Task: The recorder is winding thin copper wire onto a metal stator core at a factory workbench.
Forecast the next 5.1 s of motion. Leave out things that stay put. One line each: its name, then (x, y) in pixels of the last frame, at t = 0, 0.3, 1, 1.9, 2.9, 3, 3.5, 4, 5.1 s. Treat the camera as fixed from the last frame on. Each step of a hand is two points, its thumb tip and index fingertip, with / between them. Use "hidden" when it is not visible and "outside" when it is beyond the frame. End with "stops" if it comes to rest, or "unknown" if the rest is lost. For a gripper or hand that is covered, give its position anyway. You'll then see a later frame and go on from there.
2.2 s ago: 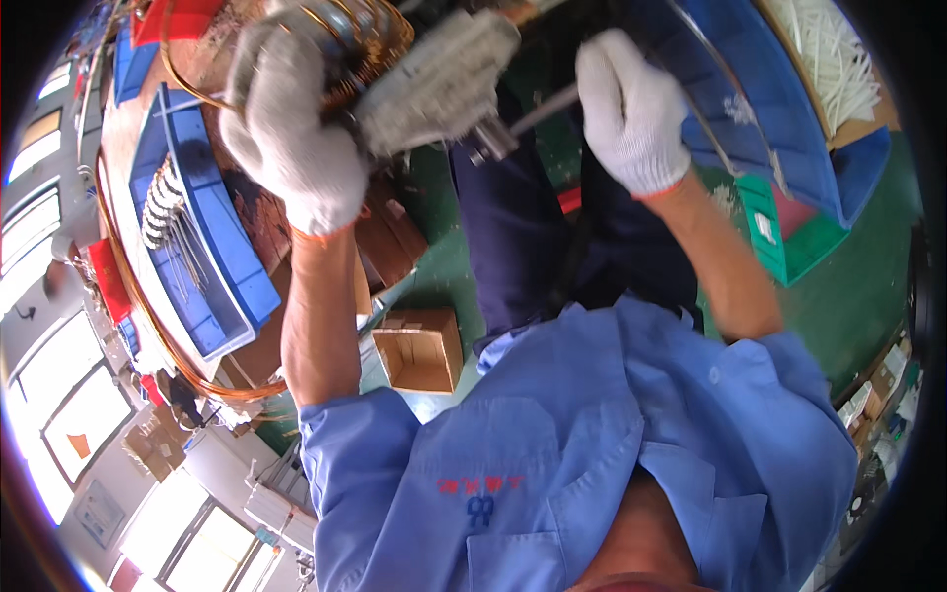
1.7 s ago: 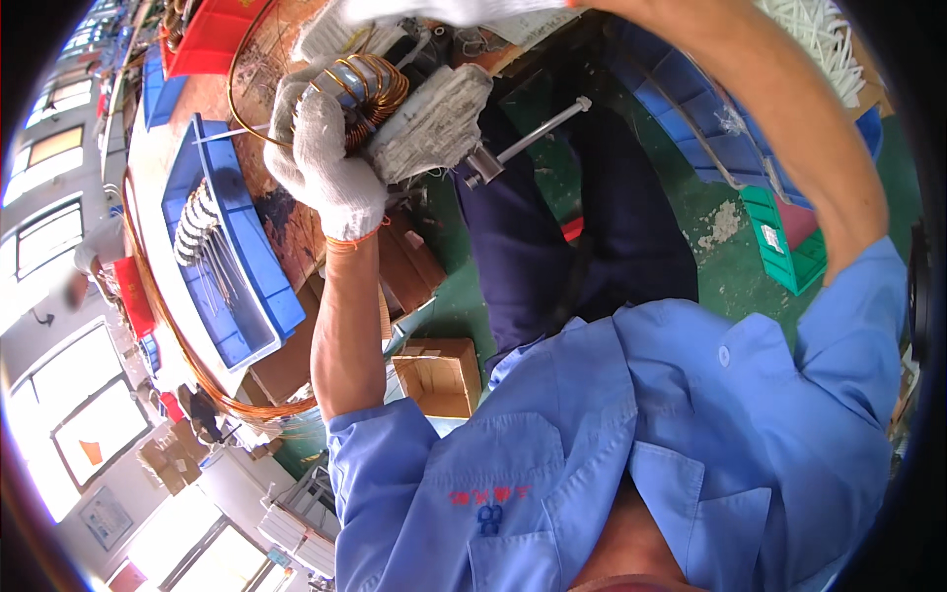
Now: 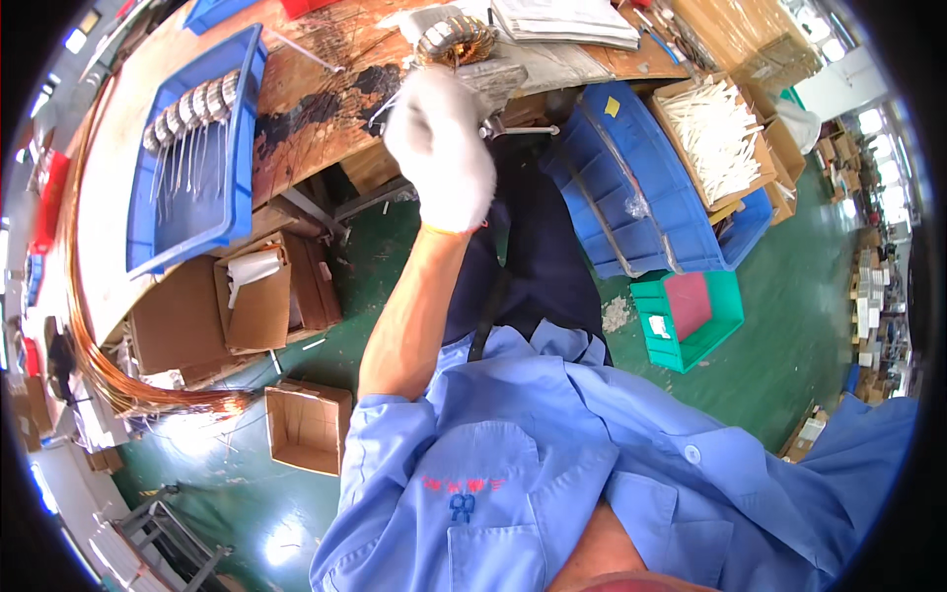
tape-wrapped wire hook tool: hidden hidden (616, 121) (511, 62) (622, 378) (631, 395) (613, 259) (503, 47) (559, 457)
length of copper wire: hidden (346, 79) (297, 31) hidden (577, 253) (558, 235) (470, 251) (370, 272) (511, 498)
left hand: (504, 49)/(512, 100) (406, 57)/(460, 130) (360, 10)/(387, 101) outside (546, 69)/(466, 36) (531, 76)/(467, 44) outside outside (438, 39)/(445, 9)

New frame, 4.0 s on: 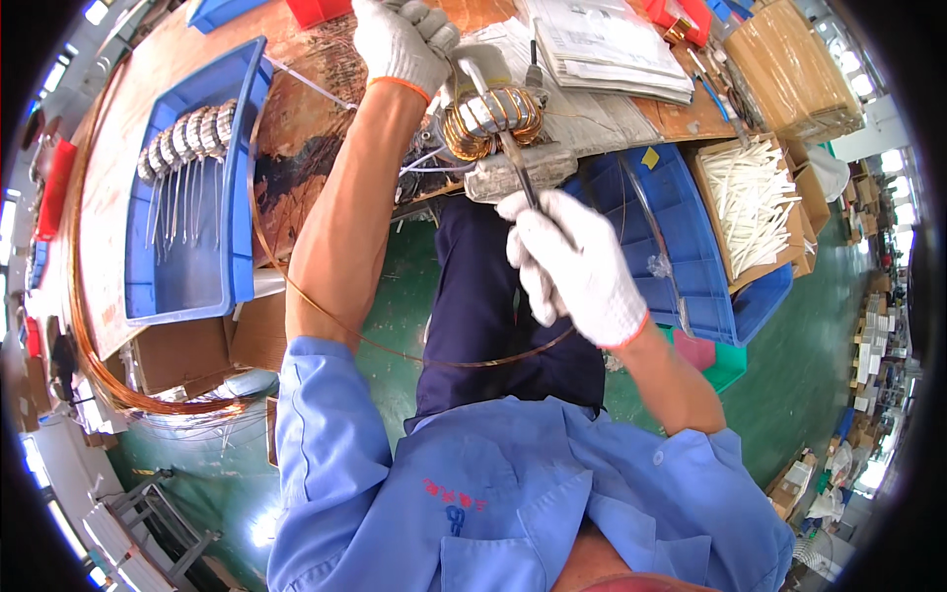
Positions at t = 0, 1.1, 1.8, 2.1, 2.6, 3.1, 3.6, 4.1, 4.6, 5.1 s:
tape-wrapped wire hook tool: (507, 144) (525, 518) (562, 344) (501, 144) (551, 440) (534, 324) (542, 298) (520, 586) (524, 211) (533, 587)
length of copper wire: (377, 346) (455, 558) (158, 362) (215, 327) (441, 323) (203, 336) (500, 189) outside (258, 258) outside
left hand: outside (408, 182)/(420, 130) outside outside (346, 61)/(284, 47) outside outside outside outside outside
right hand: (525, 215)/(512, 229) (570, 533)/(577, 519) (590, 407)/(588, 410) (516, 206)/(510, 239) (578, 500)/(579, 489) (561, 398)/(548, 414) (551, 393)/(554, 392) (585, 579)/(576, 565) (526, 311)/(527, 321) (600, 575)/(590, 564)

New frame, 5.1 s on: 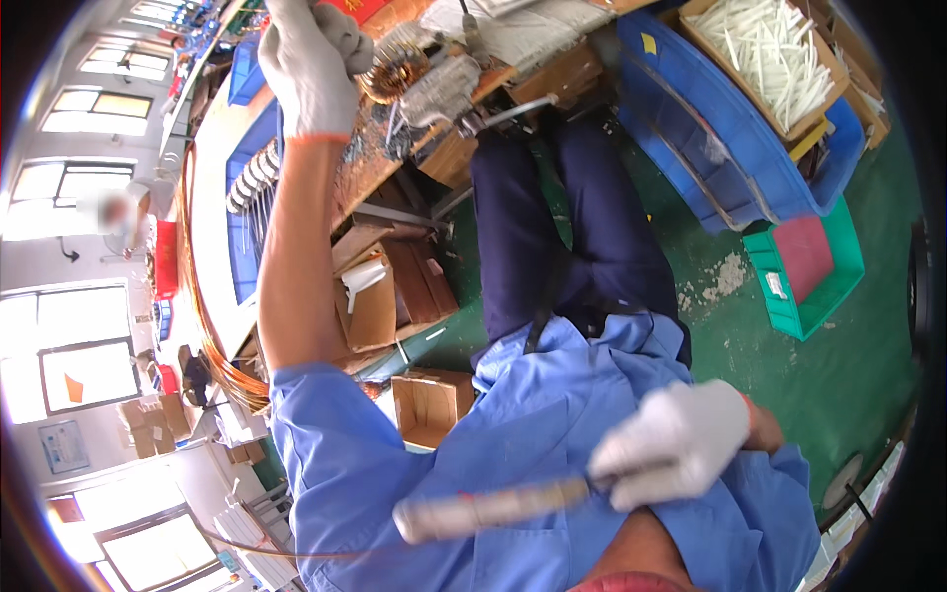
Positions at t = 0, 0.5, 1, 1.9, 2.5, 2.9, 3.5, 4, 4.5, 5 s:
tape-wrapped wire hook tool: (525, 500) (487, 355) (461, 135) (471, 123) (444, 118) (544, 245) (417, 91) (638, 296) (414, 91) (643, 319)
length of copper wire: (296, 555) (328, 153) (364, 65) hidden hidden (461, 148) outside (589, 148) outside (579, 161)
left hand: outside (268, 9)/(313, 4) (343, 21)/(345, 21) (361, 32)/(345, 29) outside (308, 59)/(278, 53) (336, 6)/(370, 16) (525, 80)/(490, 66) (347, 8)/(372, 19) (525, 117)/(512, 97)
right hand: (618, 505)/(604, 485) (544, 391)/(553, 374) (487, 198)/(477, 221) (496, 166)/(502, 204) (469, 157)/(468, 198) (590, 307)/(595, 349) (428, 108)/(418, 142) (683, 346)/(677, 374) (426, 107)/(407, 136) (685, 344)/(688, 378)

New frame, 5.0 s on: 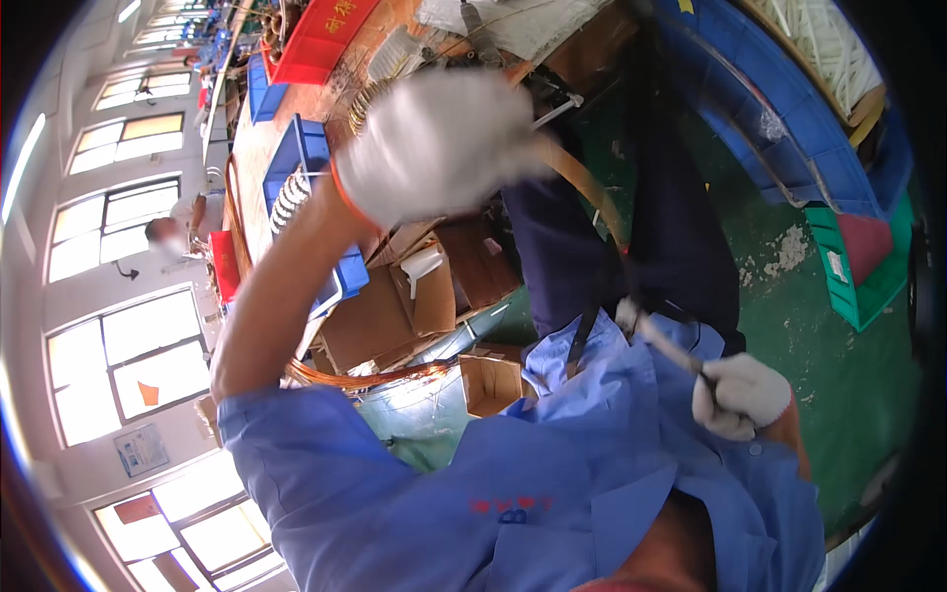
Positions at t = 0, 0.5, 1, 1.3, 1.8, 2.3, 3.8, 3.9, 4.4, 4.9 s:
tape-wrapped wire hook tool: (673, 351) (403, 144) (628, 283) (437, 166) (524, 262) (544, 240) (404, 73) (411, 55) (417, 68) (628, 60)
length of copper wire: (595, 192) (633, 175) (667, 160) outside (464, 157) (387, 88) (308, 67) (298, 57) (346, 69) outside
left hand: (527, 148)/(510, 122) (320, 55)/(357, 64) (491, 45)/(480, 17) outside/(382, 8) (426, 146)/(439, 89) outside/(401, 18) outside/(333, 16) outside/(331, 13) outside/(334, 4) outside/(362, 26)
right hand: (710, 386)/(713, 413) (432, 176)/(407, 218) (673, 317)/(670, 358) (476, 191)/(480, 239) (610, 317)/(627, 354) (604, 278)/(610, 311) (507, 91)/(508, 69) (510, 78)/(514, 61) (511, 91)/(515, 79) (613, 101)/(621, 101)

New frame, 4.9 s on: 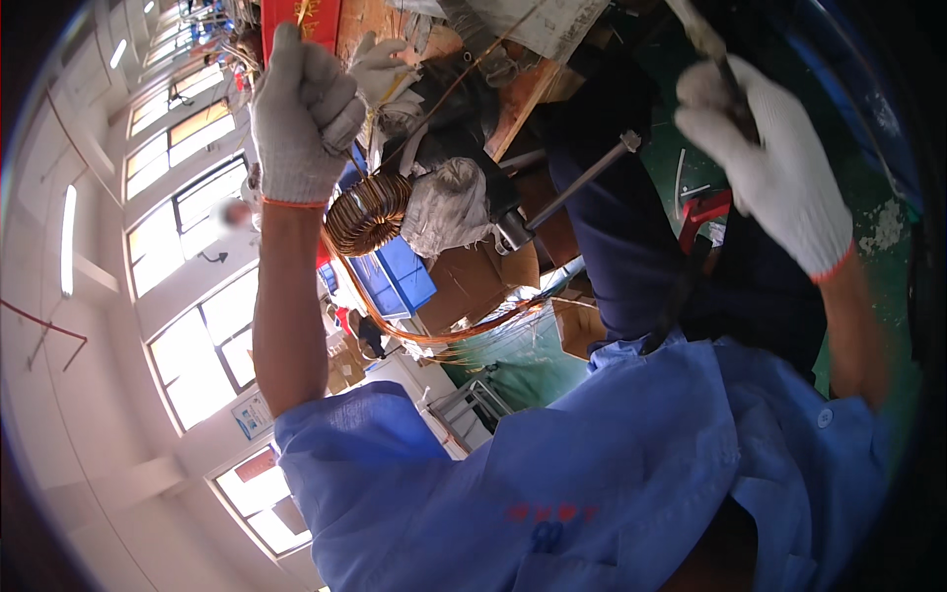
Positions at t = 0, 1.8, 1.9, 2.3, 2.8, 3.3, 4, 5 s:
tape-wrapped wire hook tool: (706, 40) (528, 281) (528, 281) (523, 280) (527, 280) (466, 192) (446, 189) (543, 239)
length of copper wire: (306, 15) (338, 171) (339, 170) (342, 171) (346, 172) (458, 276) (425, 236) (501, 311)
left hand: (282, 30)/(299, 87) (229, 58)/(255, 104) (231, 56)/(258, 102) (252, 39)/(278, 84) (255, 16)/(276, 77) (588, 425)/(579, 403) (339, 156)/(371, 149) (487, 286)/(486, 255)
right hand: (687, 113)/(699, 108) (581, 340)/(583, 345) (581, 340)/(583, 345) (578, 340)/(580, 339) (578, 338)/(581, 341) (495, 270)/(503, 298) (439, 263)/(442, 286) (514, 321)/(504, 363)

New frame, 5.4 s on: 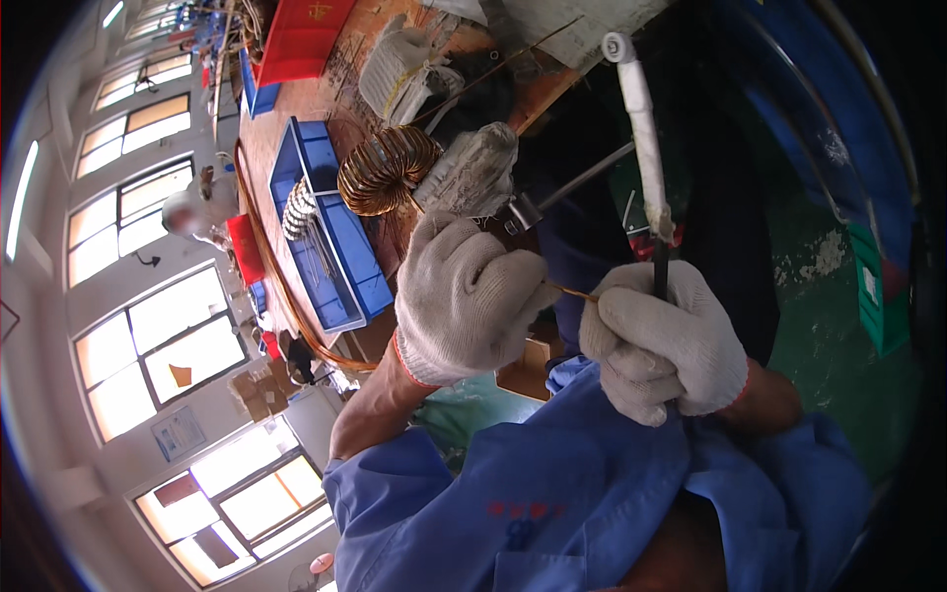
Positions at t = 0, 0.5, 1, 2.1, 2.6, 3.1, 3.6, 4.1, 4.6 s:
copper-wound ring core: (388, 169) (388, 169) (388, 169) (388, 169) (404, 155) (428, 135) (419, 140) (421, 131) (277, 253)
steel vise handle: (584, 178) (584, 178) (584, 178) (584, 178) (584, 178) (590, 175) (524, 216) (516, 225) (507, 233)
tape-wrapped wire hook tool: (654, 200) (739, 139) (643, 221) (514, 270) (732, 178) hidden hidden hidden hidden
length of copper wire: (570, 292) (432, 148) hidden (426, 200) (518, 247) (586, 186) (573, 180) (587, 177) (469, 267)
left hand: (529, 298)/(525, 271) outside/(524, 20) outside/(354, 12) (338, 58)/(359, 75) (418, 171)/(409, 105) (469, 153)/(442, 96) (480, 161)/(449, 126) (479, 154)/(457, 102) (352, 233)/(300, 185)
right hand: (605, 300)/(609, 353) (739, 183)/(711, 248) (646, 266)/(621, 309) (561, 311)/(588, 368) (747, 224)/(740, 273) (632, 75)/(636, 77) (579, 183)/(575, 150) (503, 211)/(479, 221) (556, 197)/(539, 158)

